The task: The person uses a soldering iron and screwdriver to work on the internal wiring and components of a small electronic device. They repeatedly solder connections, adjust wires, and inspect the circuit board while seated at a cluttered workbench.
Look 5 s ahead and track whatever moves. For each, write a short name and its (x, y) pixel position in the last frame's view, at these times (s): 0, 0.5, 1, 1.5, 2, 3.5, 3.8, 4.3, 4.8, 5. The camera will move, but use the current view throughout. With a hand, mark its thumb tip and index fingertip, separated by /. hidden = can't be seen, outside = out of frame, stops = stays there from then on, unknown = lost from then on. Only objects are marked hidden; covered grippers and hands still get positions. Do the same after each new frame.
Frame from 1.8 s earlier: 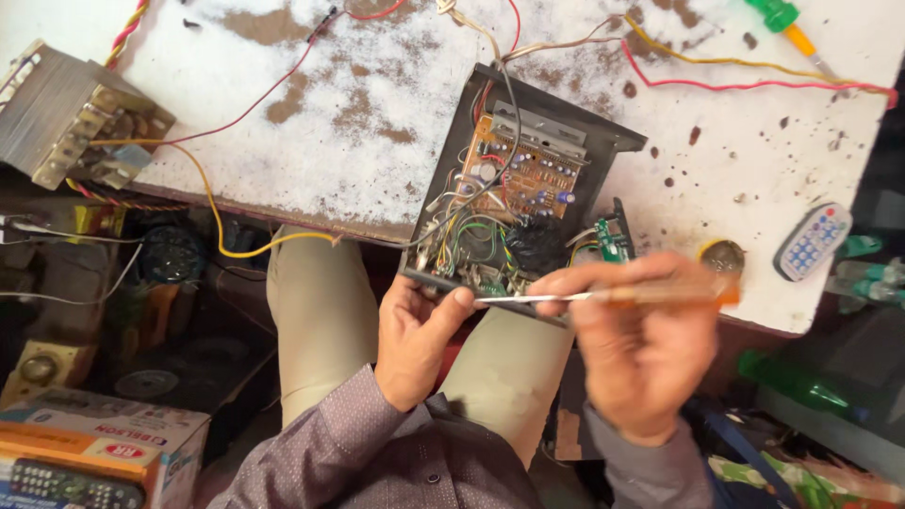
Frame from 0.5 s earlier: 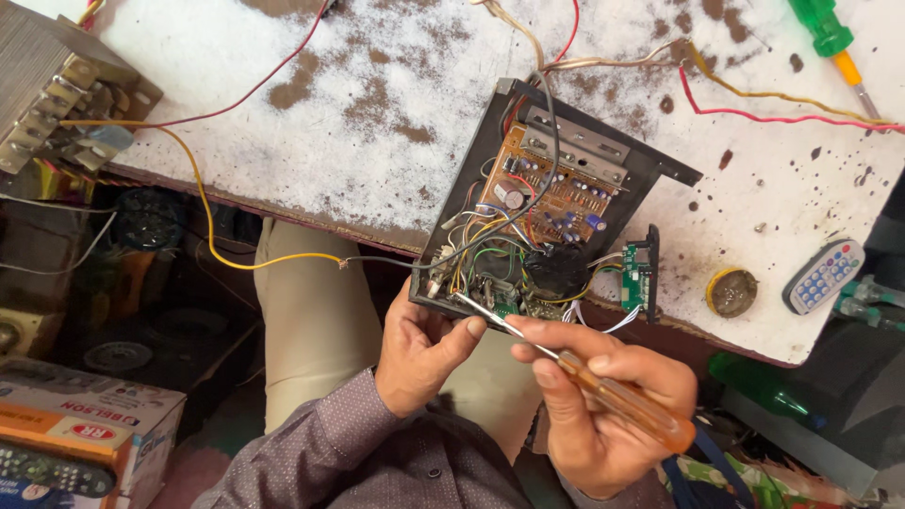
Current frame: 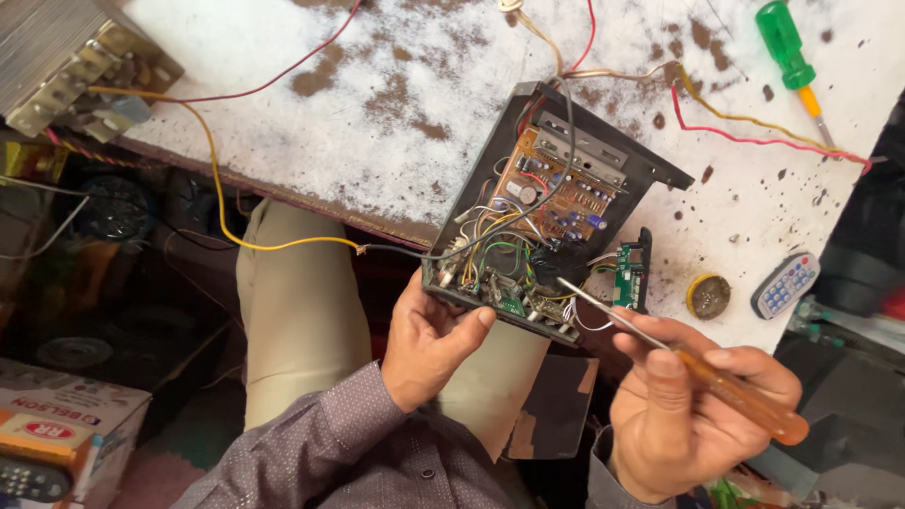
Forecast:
open black amplifier chassis with circuit board: (544, 215) (542, 211) (564, 210) (633, 177) (586, 130) (711, 161) (733, 151) (665, 141) (551, 188) (538, 192)
orange-handled screwdriver: (693, 365) (762, 385) (698, 339) (693, 389) (578, 278) (808, 348) (710, 400) (673, 347) (642, 305) (694, 274)
black plastic-wrapped wired module: (560, 263) (560, 263) (586, 259) (609, 212) (476, 218) (504, 203) (519, 186) (485, 164) (420, 197) (428, 197)
left hand: (486, 313)/(473, 264) (492, 308)/(479, 260) (486, 287)/(509, 272) (506, 243)/(578, 265) (505, 234)/(579, 229) (629, 279)/(634, 254) (636, 268)/(618, 238) (581, 248)/(548, 214) (500, 280)/(468, 256) (504, 281)/(469, 263)
right hand: (671, 345)/(729, 350) (766, 371)/(769, 360) (697, 323)/(676, 308) (641, 331)/(698, 332) (539, 264)/(593, 255) (762, 320)/(775, 317) (695, 355)/(712, 358) (509, 237)/(525, 216) (641, 303)/(651, 305) (693, 275)/(705, 272)

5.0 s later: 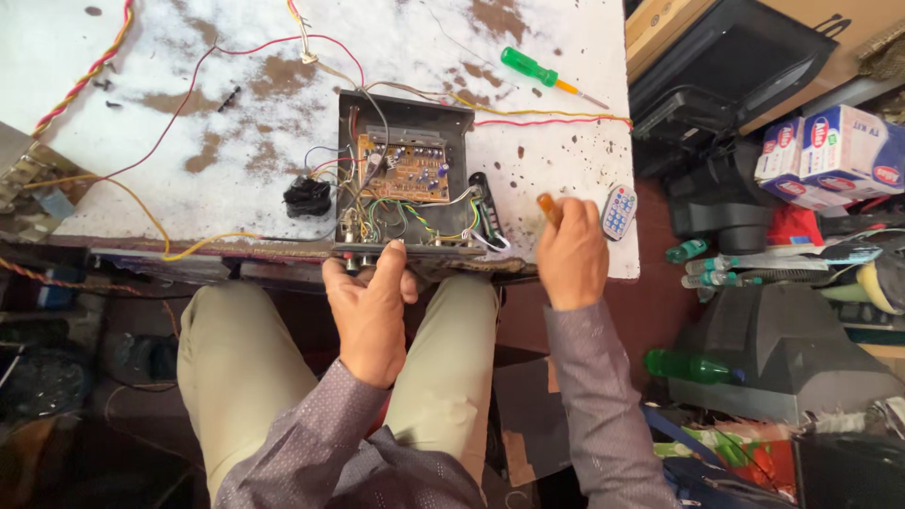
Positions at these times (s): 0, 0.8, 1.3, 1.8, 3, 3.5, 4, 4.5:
orange-handled screwdriver: (552, 212) (502, 280) (455, 292) (457, 297) (594, 260) (536, 297) (558, 290) (587, 143)
black plastic-wrapped wired module: (307, 197) (307, 197) (304, 178) (284, 184) stops
left hand: (397, 247)/(370, 251) (362, 315)/(355, 328) (287, 181)/(293, 170) (335, 272)/(317, 264) (370, 267)/(369, 237) (482, 364)/(471, 372) (440, 368)/(426, 346) (347, 279)/(382, 288)
right hand: (551, 213)/(558, 207) (472, 259)/(480, 242) (441, 280)/(443, 245) (443, 281)/(444, 246) (606, 250)/(580, 235) (550, 295)/(522, 273) (553, 285)/(533, 278) (573, 148)/(583, 132)

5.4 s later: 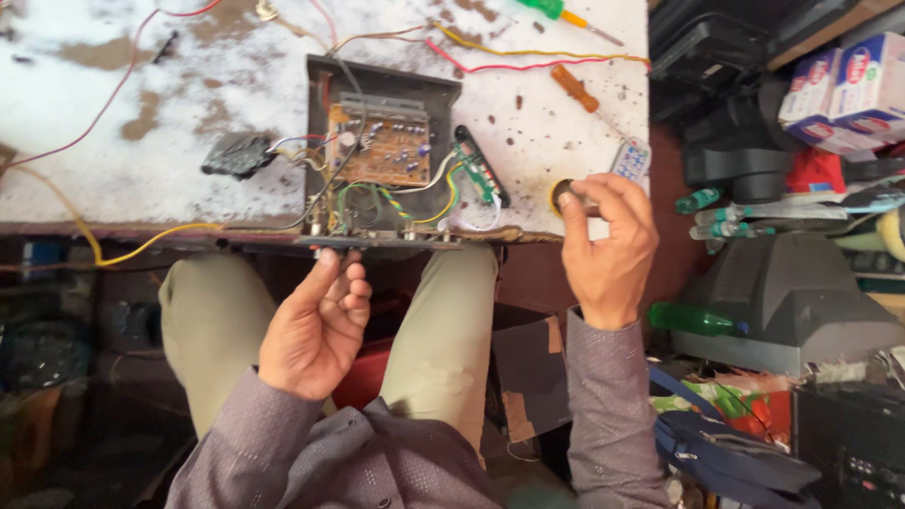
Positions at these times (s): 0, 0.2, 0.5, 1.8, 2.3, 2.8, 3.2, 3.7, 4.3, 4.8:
left hand: (323, 258)/(349, 261) (302, 260)/(335, 267) (307, 254)/(324, 261) (337, 242)/(331, 249) (351, 246)/(376, 250) (362, 247)/(369, 250) (357, 246)/(374, 247) (358, 244)/(371, 249) stops
right hand: (566, 197)/(575, 186) (576, 213)/(585, 200) (564, 223)/(574, 213) (553, 249)/(560, 241) (546, 254)/(553, 244) (550, 255)/(557, 247) (550, 258)/(557, 250) (553, 261)/(559, 253) (551, 261)/(557, 253) (483, 211)/(491, 193)

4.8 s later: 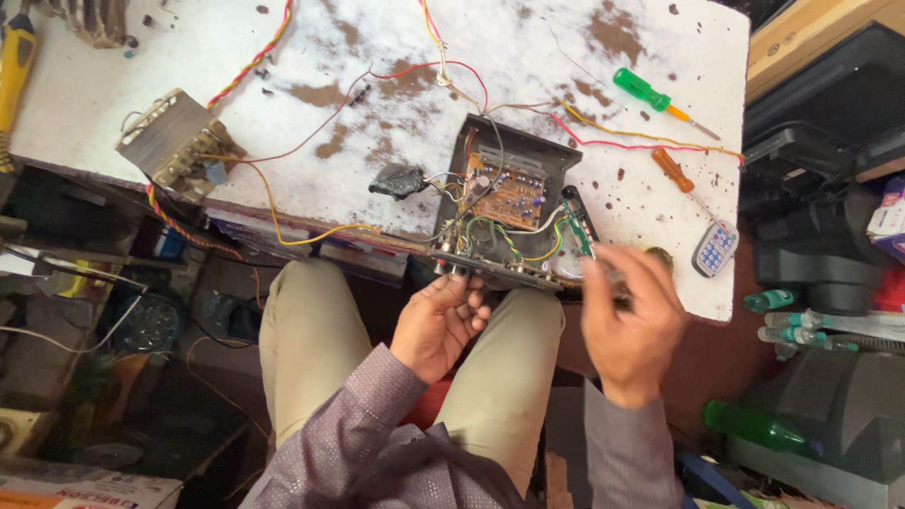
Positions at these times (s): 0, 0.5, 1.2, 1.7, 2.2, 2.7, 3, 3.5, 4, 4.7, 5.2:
black plastic-wrapped wired module: (397, 180) (406, 162) (523, 216) (521, 203) (518, 203) (518, 190) (520, 183) (523, 183) (518, 185) (507, 194) (510, 182)
left hand: (462, 267)/(477, 280) (459, 276)/(477, 287) (499, 264)/(492, 234) (510, 221)/(523, 176) (505, 200)/(519, 182) (513, 173)/(515, 172) (519, 197)/(526, 163) (504, 195)/(519, 163) (505, 197)/(514, 162) (496, 199)/(506, 173) (528, 209)/(497, 155)
right hand: (592, 260)/(603, 246) (398, 183)/(394, 126) (502, 241)/(521, 182) (535, 221)/(547, 173) (541, 198)/(546, 188) (529, 197)/(536, 176) (541, 190)/(548, 174) (547, 179)/(546, 179) (543, 199)/(546, 179) (541, 192)/(535, 190) (537, 207)/(541, 185)

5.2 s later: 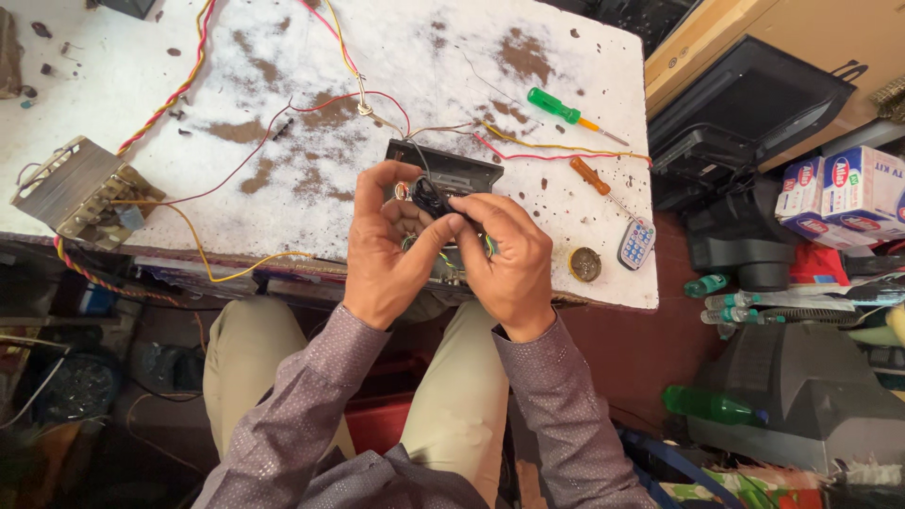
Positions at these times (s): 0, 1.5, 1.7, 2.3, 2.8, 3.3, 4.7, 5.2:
black plastic-wrapped wired module: (431, 198) (448, 212) (453, 205) (421, 204) (431, 209) (437, 200) (435, 192) (445, 209)
left hand: (451, 222)/(416, 174) (437, 215)/(444, 193) (436, 224)/(436, 210) (401, 177)/(401, 177) (408, 218)/(400, 205) (420, 192)/(414, 183) (436, 209)/(427, 177) (432, 202)/(436, 190)
right hand: (459, 219)/(459, 198) (464, 207)/(466, 202) (459, 220)/(464, 188) (425, 217)/(433, 201) (426, 224)/(438, 203) (436, 217)/(441, 192) (448, 209)/(451, 189) (459, 201)/(464, 179)

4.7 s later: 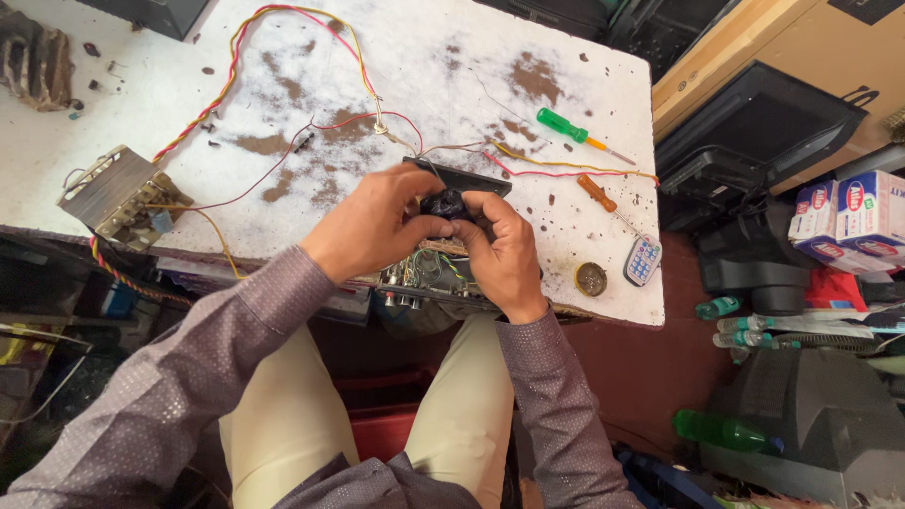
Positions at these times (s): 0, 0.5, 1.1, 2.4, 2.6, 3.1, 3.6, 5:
black plastic-wrapped wired module: (444, 205) (452, 221) (460, 230) (456, 219) (470, 221) (476, 195) (460, 183) (455, 204)
yellow soldering iron: hidden hidden hidden outside outside outside outside (527, 142)
left hand: (444, 221)/(436, 191) (441, 214)/(445, 203) (461, 250)/(449, 220) (442, 236)/(433, 208) (455, 234)/(453, 213) (460, 228)/(455, 195) (469, 195)/(459, 178) (456, 211)/(461, 186)
right hand: (456, 222)/(460, 203) (466, 213)/(471, 193) (481, 211)/(476, 219) (479, 218)/(475, 214) (490, 216)/(484, 211) (503, 199)/(497, 193) (460, 178)/(471, 173) (584, 162)/(514, 115)

